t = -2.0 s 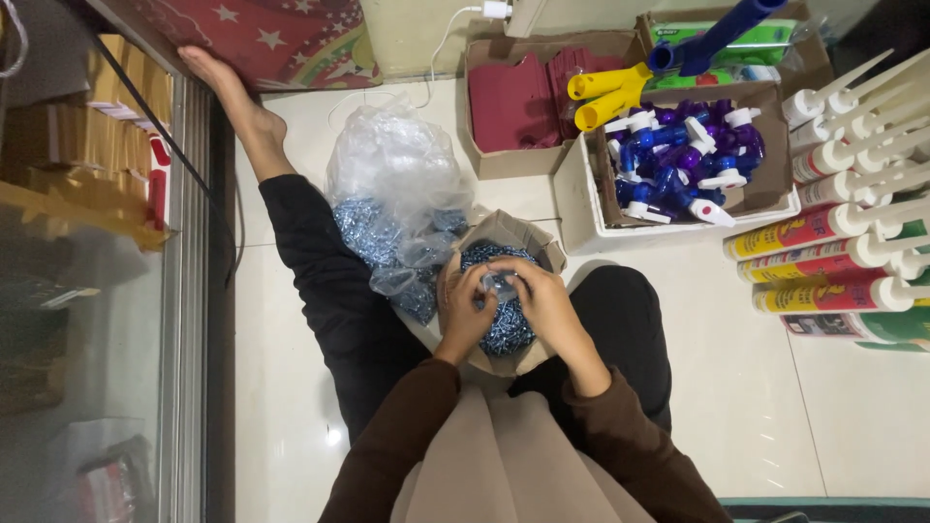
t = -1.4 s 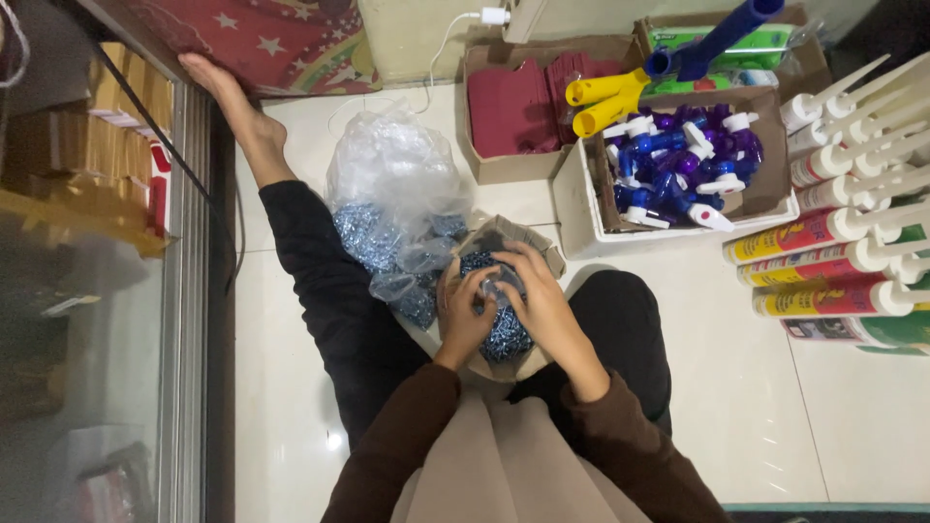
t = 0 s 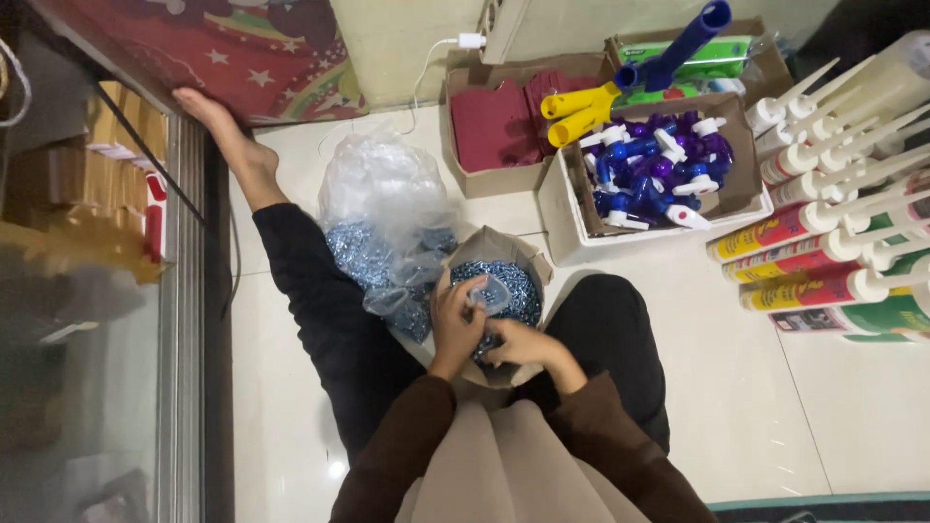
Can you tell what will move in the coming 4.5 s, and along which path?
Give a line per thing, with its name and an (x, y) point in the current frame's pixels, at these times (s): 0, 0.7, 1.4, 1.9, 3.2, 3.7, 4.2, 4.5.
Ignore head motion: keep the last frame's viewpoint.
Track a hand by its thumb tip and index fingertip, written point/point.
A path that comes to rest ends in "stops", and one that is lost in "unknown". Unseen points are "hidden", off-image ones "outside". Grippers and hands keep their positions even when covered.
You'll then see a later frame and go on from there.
handful of blue metal screws: hidden (512, 324) (534, 286) (514, 285) hidden hidden (518, 289) (520, 285)
right hand: (479, 363)/(474, 344) (512, 310)/(503, 307) (515, 280)/(513, 278) (494, 281)/(489, 278) (488, 287)/(478, 274) (496, 280)/(479, 268) (510, 292)/(498, 277) (505, 281)/(494, 272)

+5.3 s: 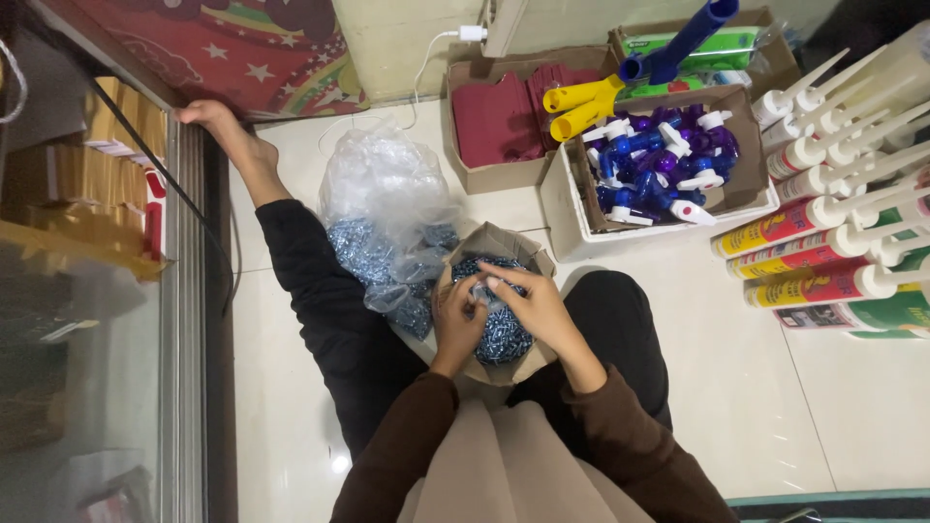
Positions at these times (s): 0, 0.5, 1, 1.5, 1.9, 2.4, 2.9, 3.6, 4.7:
right hand: (489, 284)/(478, 267) (483, 287)/(475, 264) (495, 285)/(485, 261) (508, 281)/(502, 263) (491, 284)/(482, 278) (495, 294)/(480, 285) (500, 282)/(480, 271) (499, 281)/(483, 263) (477, 333)/(478, 328)

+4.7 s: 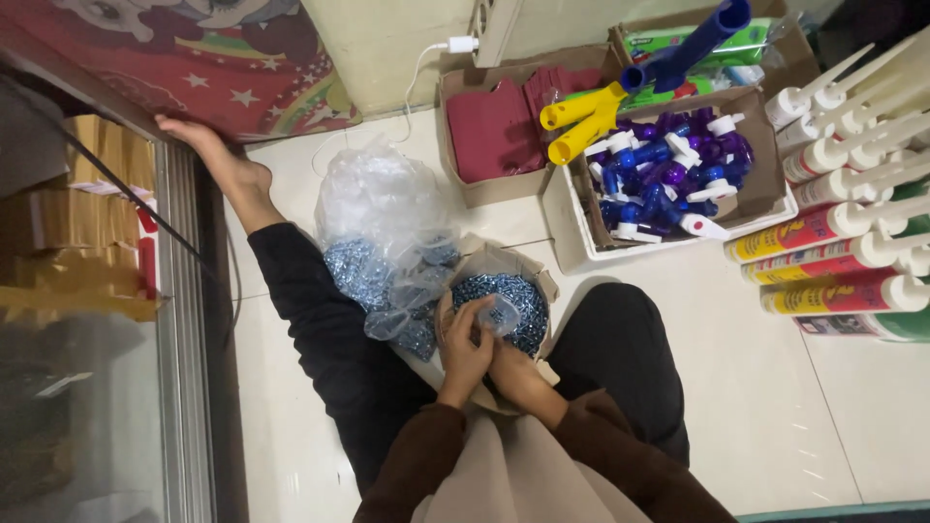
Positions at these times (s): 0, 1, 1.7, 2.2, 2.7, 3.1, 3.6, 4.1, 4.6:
handful of blue metal screws: hidden (528, 338) (517, 307) (507, 315) (517, 319) hidden hidden hidden hidden
right hand: (484, 352)/(485, 346) (533, 327)/(524, 324) (515, 309)/(499, 302) (502, 316)/(479, 304) (516, 314)/(497, 290) (509, 314)/(496, 293) (510, 306)/(502, 296) (523, 309)/(502, 282) (512, 312)/(501, 290)

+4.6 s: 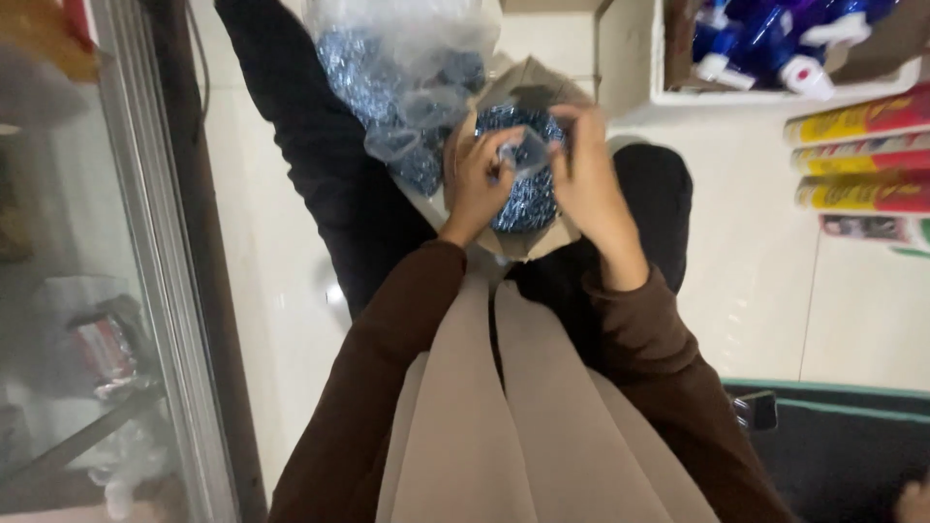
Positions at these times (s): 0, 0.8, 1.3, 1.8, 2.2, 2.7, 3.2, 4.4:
small clear plastic bag: (525, 151) (528, 131) (524, 142) (521, 148) stops
handful of blue metal screws: hidden hidden (522, 207) (544, 205) (545, 157) hidden hidden hidden
left hand: (507, 165)/(521, 133) (505, 134)/(526, 104) (503, 147)/(523, 115) (498, 153)/(522, 121) (500, 157)/(523, 125) stops
right hand: (557, 140)/(552, 109) (485, 197)/(486, 178) (520, 211)/(515, 197) (546, 192)/(528, 186) (552, 150)/(536, 155) (552, 138)/(538, 133) (546, 138)/(531, 126) (535, 126)/(525, 123)

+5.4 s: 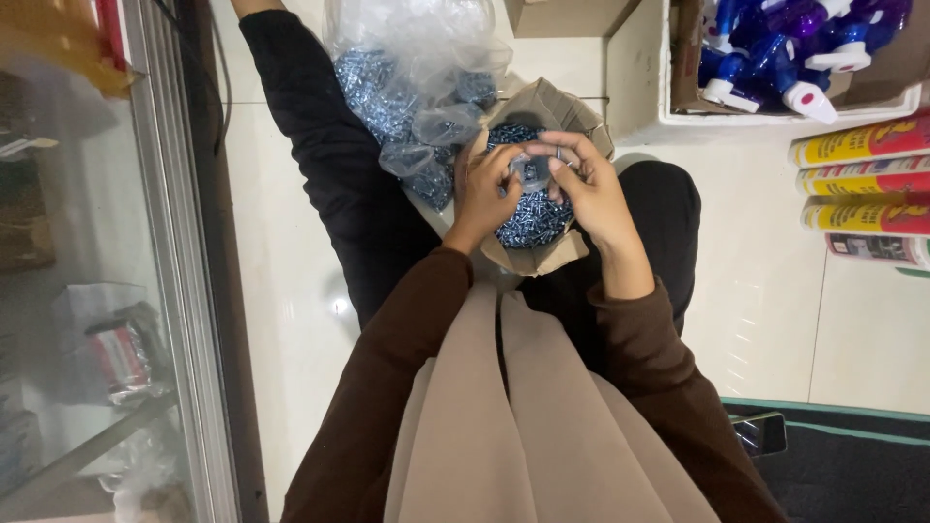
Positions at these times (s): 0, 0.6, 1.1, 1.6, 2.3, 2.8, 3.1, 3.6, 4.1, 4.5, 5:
small clear plastic bag: (530, 171) (529, 167) (532, 167) (534, 168) (532, 167) (531, 170) (534, 170) (531, 167) (540, 160) (546, 151) (544, 165)
handful of blue metal screws: (559, 157) (569, 157) (577, 158) (578, 178) (570, 178) hidden hidden hidden hidden hidden hidden
left hand: (515, 174)/(529, 149) (513, 175)/(533, 145) (515, 176)/(535, 147) (514, 177)/(536, 146) (515, 176)/(537, 146) (513, 177)/(532, 147) (515, 178)/(537, 148) (519, 174)/(538, 142) (519, 163)/(541, 135) (519, 152)/(549, 124) (524, 173)/(548, 141)
right hand: (553, 162)/(544, 134) (546, 164)/(549, 134) (576, 157)/(570, 141) (583, 173)/(577, 145) (578, 175)/(569, 148) (556, 160)/(555, 127) (581, 180)/(583, 139) (558, 154)/(548, 121) (515, 234)/(513, 220) (504, 215)/(504, 209) (515, 236)/(514, 234)

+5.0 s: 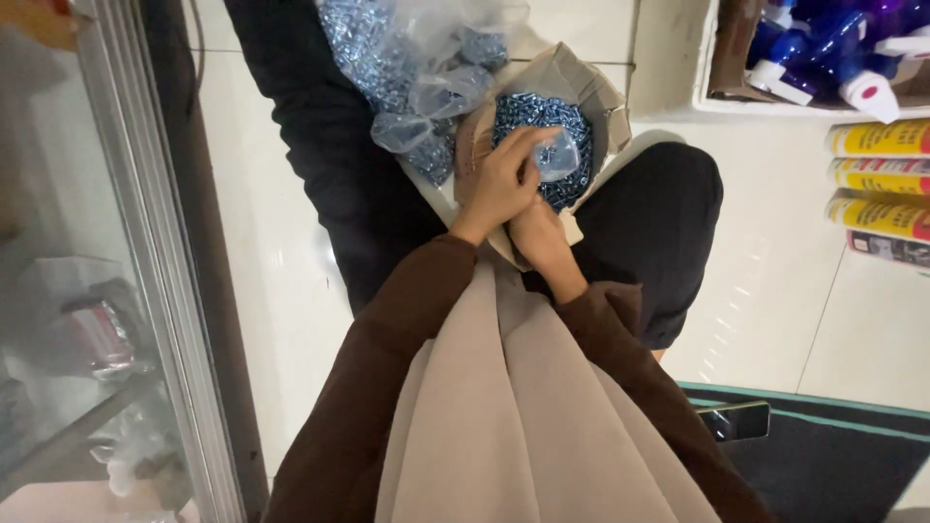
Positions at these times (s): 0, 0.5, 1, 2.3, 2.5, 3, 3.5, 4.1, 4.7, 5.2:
handful of blue metal screws: hidden (582, 194) (584, 156) (585, 152) (593, 155) hidden hidden hidden hidden hidden
right hand: (517, 214)/(516, 212) (588, 192)/(580, 174) (568, 154)/(581, 141) (569, 151)/(566, 126) (589, 153)/(582, 124) (580, 139)/(582, 109) (580, 153)/(553, 132) (594, 143)/(590, 100) (585, 150)/(583, 107) (601, 159)/(584, 149)

